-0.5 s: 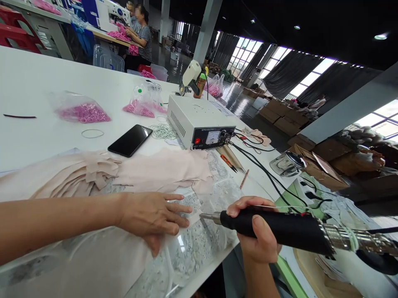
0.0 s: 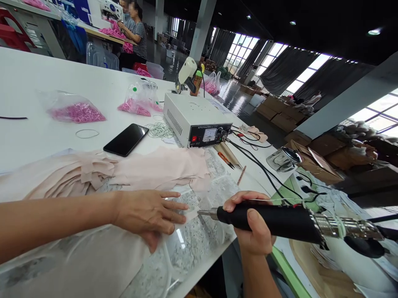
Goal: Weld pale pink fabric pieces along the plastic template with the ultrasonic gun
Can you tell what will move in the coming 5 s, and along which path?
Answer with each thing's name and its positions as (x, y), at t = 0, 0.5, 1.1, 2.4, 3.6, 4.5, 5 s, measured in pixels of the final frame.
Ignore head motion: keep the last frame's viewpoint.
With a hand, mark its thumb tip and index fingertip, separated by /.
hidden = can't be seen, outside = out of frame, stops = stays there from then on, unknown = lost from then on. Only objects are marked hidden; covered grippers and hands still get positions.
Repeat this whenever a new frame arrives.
black ultrasonic welding gun: (283, 223) (279, 216) (289, 225) (277, 231) (284, 240) (287, 224) (288, 222)
pale pink fabric piece: (103, 258) (115, 245) (115, 244) (109, 250) (102, 259) (107, 256) (119, 250)
left hand: (161, 245)/(161, 238) (159, 244)/(165, 230) (155, 247)/(167, 233) (158, 253)/(168, 237) (157, 251)/(164, 236) (161, 248)/(150, 247) (164, 242)/(154, 242)
right hand: (248, 208)/(245, 201) (250, 205)/(244, 197) (257, 214)/(248, 203) (244, 223)/(236, 213) (248, 221)/(244, 213) (249, 210)/(244, 203) (254, 210)/(246, 202)

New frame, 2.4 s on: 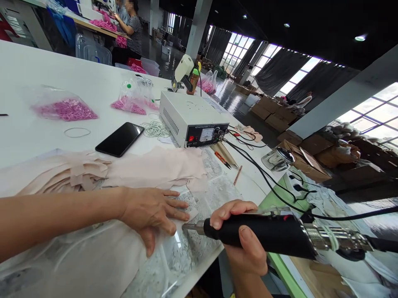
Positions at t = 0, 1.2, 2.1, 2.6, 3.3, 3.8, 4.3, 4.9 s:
black ultrasonic welding gun: (277, 234) (283, 243) (286, 226) (286, 224) (284, 220) (281, 218) (294, 243) (271, 240)
pale pink fabric piece: (103, 257) (94, 268) (100, 265) (113, 257) (108, 254) (106, 254) (99, 259) (94, 267)
left hand: (154, 257)/(165, 240) (154, 255)/(161, 239) (157, 253)/(147, 252) (160, 246)/(150, 247) (160, 247)/(149, 251) (152, 252)/(152, 247) (148, 255)/(152, 248) (148, 256)/(150, 247)
right hand: (243, 227)/(235, 216) (248, 224)/(243, 215) (248, 213)/(242, 206) (253, 212)/(244, 204) (252, 209)/(244, 203) (251, 208)/(243, 202) (261, 231)/(250, 218) (239, 234)/(230, 222)

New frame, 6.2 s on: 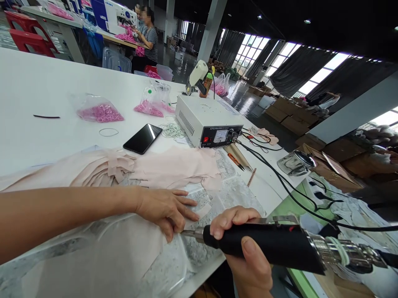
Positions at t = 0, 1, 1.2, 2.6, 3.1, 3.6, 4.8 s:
black ultrasonic welding gun: (280, 246) (280, 265) (273, 258) (319, 237) (282, 217) (268, 208) (270, 211)
pale pink fabric piece: (118, 252) (118, 251) (119, 251) (129, 241) (134, 237) (139, 234) (134, 234)
left hand: (168, 242)/(169, 238) (169, 243)/(171, 241) (168, 242)/(170, 240) (163, 276)/(189, 246) unknown
right hand: (247, 237)/(238, 225) (246, 258)/(235, 240) (244, 254)/(233, 237) (299, 232)/(284, 217) (263, 210)/(253, 202) (253, 204)/(244, 197) (248, 206)/(240, 197)

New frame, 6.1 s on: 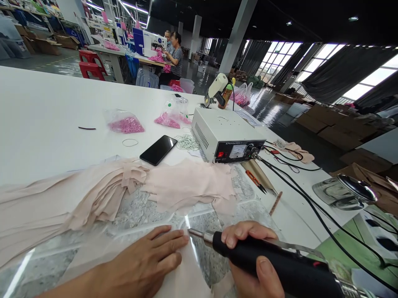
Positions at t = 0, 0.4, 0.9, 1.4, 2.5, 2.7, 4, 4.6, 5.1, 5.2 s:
black ultrasonic welding gun: (286, 270) (285, 269) (287, 266) (287, 267) (280, 265) (282, 266) (295, 264) (313, 274) (305, 278) (304, 278)
pale pink fabric piece: (127, 265) (127, 264) (132, 260) (134, 257) (136, 256) (135, 257) (142, 254) stops
left hand: (155, 267)/(178, 271) (156, 267)/(177, 269) (155, 264)/(178, 268) (156, 262)/(178, 267) (155, 261)/(178, 268) (156, 261)/(178, 267) (155, 260)/(182, 266) (155, 257)/(185, 264) (158, 257)/(183, 264) (158, 257)/(182, 264)
right hand: (264, 253)/(252, 237) (264, 254)/(253, 238) (265, 253)/(254, 238) (265, 256)/(253, 239) (256, 249)/(248, 242) (256, 252)/(247, 243) (262, 247)/(253, 235) (274, 258)/(264, 242) (263, 260)/(256, 245) (265, 261)/(257, 245)

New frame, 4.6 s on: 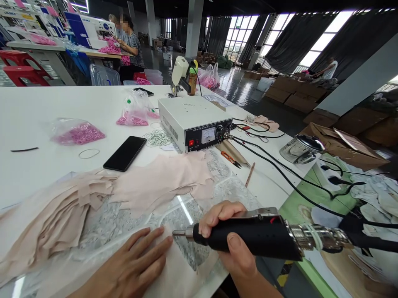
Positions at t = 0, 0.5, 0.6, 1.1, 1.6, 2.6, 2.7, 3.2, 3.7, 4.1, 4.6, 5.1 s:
black ultrasonic welding gun: (260, 237) (255, 242) (255, 242) (295, 278) (281, 257) (309, 271) (315, 278) (318, 281) (289, 263) (281, 264) (330, 269) (336, 283)
pale pink fabric piece: (121, 269) (120, 270) (119, 270) (122, 272) (120, 273) (118, 273) (120, 277) (119, 285) (119, 288) (120, 281) (113, 279) (110, 278)
left hand: (137, 267)/(168, 262) (138, 266)/(166, 263) (139, 266)/(165, 263) (147, 265)/(177, 252) (150, 268)/(178, 258) (150, 264)/(174, 249) (151, 269)/(175, 252) (161, 284)/(180, 258) (165, 288)/(181, 260) (164, 289)/(182, 260) (158, 278)/(175, 251) (172, 287)/(182, 256)
right hand: (230, 234)/(222, 221) (221, 239)/(216, 226) (223, 239)/(217, 226) (263, 275)/(245, 254) (253, 260)/(239, 240) (287, 275)/(263, 254) (289, 279)/(263, 256) (281, 273)/(265, 255) (255, 263)/(242, 245) (236, 260)/(232, 248) (303, 272)/(281, 250) (301, 277)/(286, 264)

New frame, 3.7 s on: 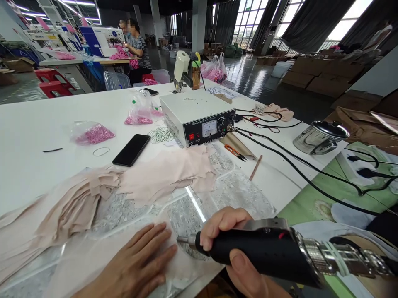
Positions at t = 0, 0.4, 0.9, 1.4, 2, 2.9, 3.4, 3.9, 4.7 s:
black ultrasonic welding gun: (269, 252) (261, 253) (317, 263) (327, 278) (326, 286) (319, 284) (316, 283) (303, 272) (296, 263)
pale pink fabric piece: (121, 265) (123, 260) (115, 256) (113, 256) (117, 256) (119, 258) stops
left hand: (162, 270)/(179, 247) (162, 271)/(179, 247) (155, 260)/(172, 239) (169, 270)/(180, 244) (175, 275)/(192, 249) (190, 295)/(204, 255) (182, 295)/(206, 255) (188, 288)/(206, 255) (195, 282)/(208, 254)
right hand: (233, 250)/(224, 233) (214, 246)/(213, 236) (287, 264)/(267, 240) (288, 269)/(272, 255) (292, 297)/(290, 277) unknown

